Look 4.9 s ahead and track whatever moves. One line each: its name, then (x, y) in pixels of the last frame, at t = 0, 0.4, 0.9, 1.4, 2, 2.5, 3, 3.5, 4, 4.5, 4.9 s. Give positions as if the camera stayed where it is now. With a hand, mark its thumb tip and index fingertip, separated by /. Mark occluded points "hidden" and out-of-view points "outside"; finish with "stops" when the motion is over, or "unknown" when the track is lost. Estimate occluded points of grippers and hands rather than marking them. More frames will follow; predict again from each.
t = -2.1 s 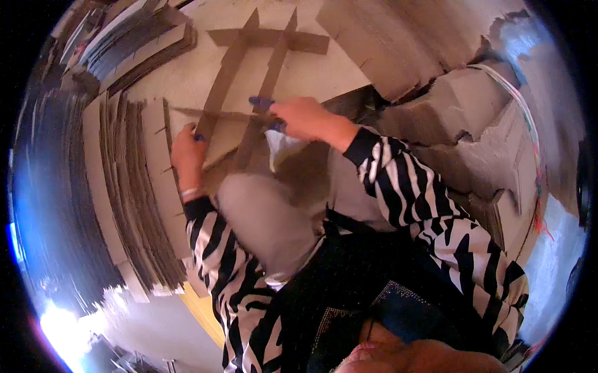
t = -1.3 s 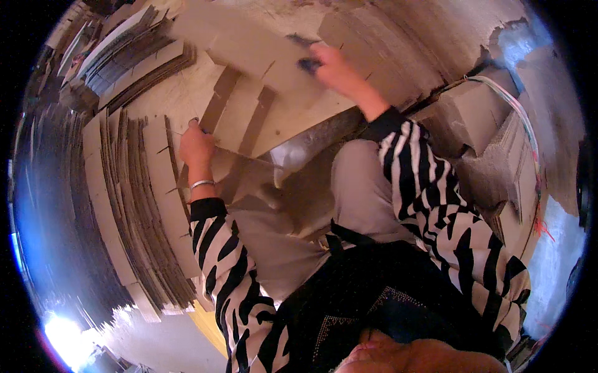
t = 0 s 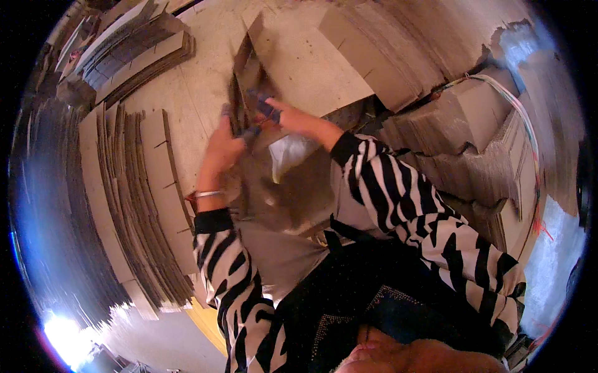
cardboard divider grid: (247, 98) (195, 134) (95, 233) (99, 212) stops
short slotted cardboard strip: (360, 58) (360, 58) (335, 36) (272, 55) (248, 96) (215, 115) (225, 113) (200, 131) (243, 86) (270, 81) (249, 63)
long slotted cardboard strip: hidden hidden (162, 211) (162, 211) (188, 174) (236, 152) (248, 149) (244, 167) (258, 137) (261, 132) (254, 133)
long slotted cardboard strip: hidden hidden hidden hidden hidden (165, 203) (154, 190) (198, 167) (223, 135) (230, 127) (224, 126)
short slotted cardboard strip: hidden hidden hidden hidden hidden (357, 71) (357, 71) (357, 71) (357, 71) (359, 64) (304, 64)
left hand: (248, 129)/(232, 109) (198, 137)/(184, 107) (119, 262)/(110, 246) (176, 160)/(163, 150) (189, 169)/(187, 166) (224, 144)/(231, 139) (168, 188)/(153, 188) (186, 158)/(190, 162) (186, 158)/(186, 146) (202, 197)/(197, 187) (207, 169)/(204, 157)
right hand: (270, 114)/(261, 113) (380, 86)/(387, 70) (372, 67)/(375, 63) (330, 65)/(325, 50) (300, 111)/(290, 104) (274, 123)/(263, 119) (279, 125)/(267, 116) (270, 134)/(257, 131) (288, 98)/(278, 91) (381, 84)/(383, 72) (323, 77)/(323, 61)

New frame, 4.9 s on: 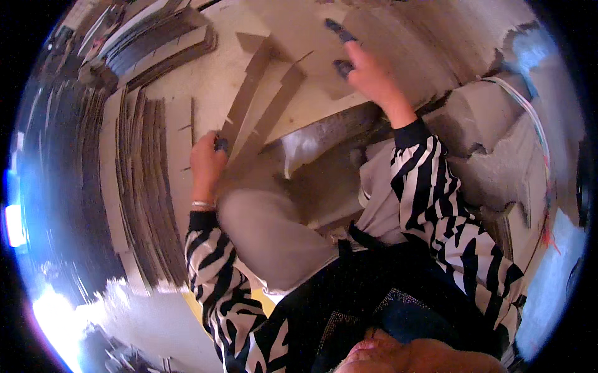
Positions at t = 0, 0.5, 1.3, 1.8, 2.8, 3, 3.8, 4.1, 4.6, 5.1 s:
short slotted cardboard strip: (266, 48) (297, 50) (296, 42) (296, 41) (302, 34) (274, 55) (258, 56) (258, 48) (292, 52) hidden
long slotted cardboard strip: (268, 117) (275, 117) (271, 94) (280, 95) (285, 92) (262, 105) (264, 114) (265, 120) (280, 108) hidden
long slotted cardboard strip: (239, 107) (233, 116) (234, 88) (231, 88) (240, 83) (224, 93) (224, 97) (222, 103) (235, 92) hidden
short slotted cardboard strip: (304, 42) (251, 109) (239, 110) (242, 114) (260, 105) (237, 133) (236, 148) (235, 142) (236, 132) hidden
short slotted cardboard strip: hidden (381, 59) (381, 59) (381, 59) (381, 59) (381, 59) (288, 23) (247, 68) (253, 82) hidden
left hand: (220, 148)/(218, 136) (217, 141)/(215, 136) (224, 124)/(218, 115) (254, 141)/(251, 136) (219, 122)/(214, 110) (190, 137)/(179, 127) (207, 128)/(204, 123) (211, 126)/(209, 121) (223, 117)/(219, 113) (282, 111)/(269, 96)
right hand: (338, 63)/(338, 48) (300, 109)/(284, 97) (296, 110)/(279, 103) (301, 130)/(289, 124) (301, 124)/(289, 119) (273, 136)/(268, 128) (320, 41)/(325, 25) (300, 74)/(289, 61) (311, 101)/(296, 94) (319, 80)/(312, 78)

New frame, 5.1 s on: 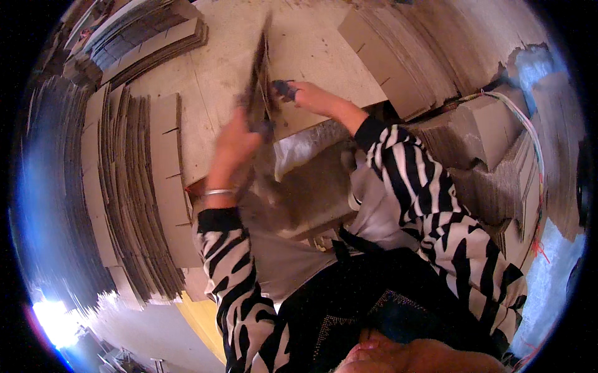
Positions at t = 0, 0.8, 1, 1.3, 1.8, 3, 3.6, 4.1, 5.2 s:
short slotted cardboard strip: (374, 61) (376, 19) (288, 48) (261, 86) (224, 96) (212, 92) (190, 114) (223, 106) (208, 102)
long slotted cardboard strip: (170, 177) (170, 177) (170, 177) (170, 177) (165, 185) (248, 148) (223, 166) (247, 142) (244, 152)
long slotted cardboard strip: hidden hidden hidden hidden hidden (228, 149) (206, 168) (223, 142) (202, 145)
left hand: (258, 129)/(243, 113) (69, 211)/(45, 189) (94, 247)/(82, 229) (128, 206)/(115, 196) (177, 170)/(170, 161) (221, 124)/(229, 125) (196, 148)/(202, 148) (228, 123)/(235, 127) (188, 139)/(195, 132)
right hand: (293, 95)/(285, 93) (403, 59)/(406, 45) (348, 71)/(342, 53) (318, 92)/(305, 76) (295, 108)/(286, 101) (280, 117)/(270, 111) (257, 127)/(245, 123) (276, 119)/(268, 115) (272, 119)/(259, 112)

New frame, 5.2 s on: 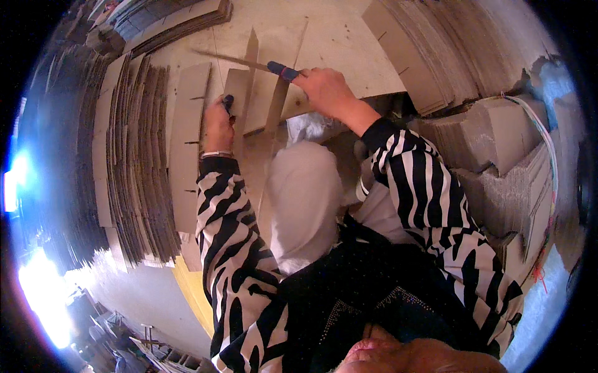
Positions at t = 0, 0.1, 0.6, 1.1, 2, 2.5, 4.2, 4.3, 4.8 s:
short slotted cardboard strip: (248, 63) (255, 63) (292, 41) (315, 54) (321, 28) (322, 32) (308, 50) (306, 48) (303, 33)
long slotted cardboard strip: (275, 117) (281, 115) (286, 100) (297, 105) (292, 104) (295, 79) (283, 106) (279, 105) (286, 109)
long slotted cardboard strip: (236, 107) (241, 105) (252, 87) (266, 88) (248, 88) (250, 68) (248, 71) (244, 73) (249, 75)
short slotted cardboard strip: (404, 58) (404, 58) (404, 58) (414, 54) (249, 108) (241, 102) (240, 132) (237, 131) (247, 129)
short slotted cardboard strip: hidden hidden hidden hidden (401, 64) (401, 64) (388, 25) (331, 15) (280, 61)
left hand: (224, 99)/(231, 94) (229, 96)/(236, 93) (219, 92)/(219, 79) (220, 170)/(220, 156) (235, 100)/(233, 94) (258, 120)/(259, 106) (231, 96)/(228, 88) (230, 96)/(229, 89) (238, 92)/(235, 86)
right hand: (308, 91)/(296, 82) (314, 89)/(300, 80) (331, 67)/(325, 59) (443, 88)/(445, 77) (324, 93)/(309, 79) (315, 110)/(302, 99) (414, 54)/(418, 43) (375, 46)/(376, 33) (334, 78)/(325, 61)

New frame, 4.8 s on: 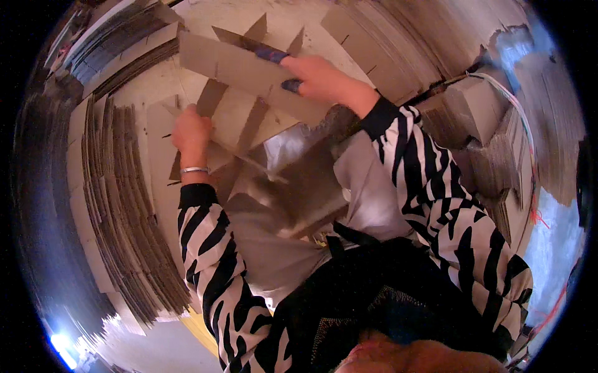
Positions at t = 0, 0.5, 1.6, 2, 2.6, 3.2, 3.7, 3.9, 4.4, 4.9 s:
short slotted cardboard strip: (257, 47) (271, 60) (272, 58) hidden hidden hidden hidden hidden hidden hidden
short slotted cardboard strip: (252, 75) (242, 89) (248, 97) hidden hidden hidden hidden hidden hidden hidden
short slotted cardboard strip: hidden (364, 52) (364, 52) (364, 52) (364, 52) (362, 29) (222, 65) (210, 72) (175, 94) (215, 86)
long slotted cardboard strip: hidden hidden hidden (157, 190) (157, 190) (157, 190) (157, 190) (153, 191) (209, 160) (238, 143)
left hand: (201, 118)/(196, 113) (190, 124)/(186, 121) (202, 125)/(194, 123) (245, 131)/(233, 110) (149, 143)/(145, 111) (95, 236)/(87, 222) (156, 174)/(134, 167) (165, 169)/(143, 164) (208, 138)/(210, 140) (218, 131)/(215, 130)
right hand: (297, 85)/(286, 70) (282, 106)/(266, 95) (296, 102)/(282, 90) (283, 94)/(272, 90) (383, 63)/(386, 56) (389, 50)/(393, 43) (283, 74)/(276, 65) (281, 92)/(271, 86) (262, 110)/(252, 106) (271, 103)/(259, 94)

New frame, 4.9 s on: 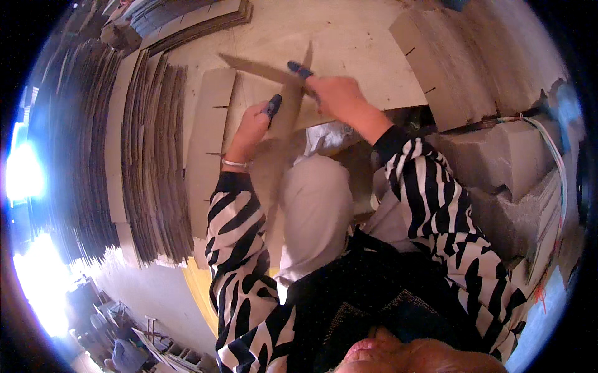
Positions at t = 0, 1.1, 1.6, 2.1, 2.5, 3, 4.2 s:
short slotted cardboard strip: (269, 72) (251, 89) (255, 99) (299, 53) (330, 47) (330, 47) (327, 36)
long slotted cardboard strip: (283, 126) (279, 140) (277, 145) (294, 119) (309, 93) (309, 93) (310, 83)
long slotted cardboard strip: (207, 149) (243, 130) (238, 136) (260, 110) (279, 80) (279, 80) (262, 71)
short slotted cardboard strip: (422, 70) (422, 70) (422, 70) (422, 70) (410, 63) (367, 20) (258, 100)
left hand: (268, 111)/(266, 109) (227, 113)/(232, 108) (233, 107)/(235, 107) (217, 145)/(194, 132) (205, 139)/(185, 130) (251, 136)/(241, 122) (282, 136)/(281, 125)
right hand: (320, 97)/(311, 87) (317, 109)/(298, 99) (315, 109)/(302, 104) (347, 77)/(339, 64) (394, 72)/(404, 55) (400, 57)/(401, 41) (319, 112)/(305, 102)

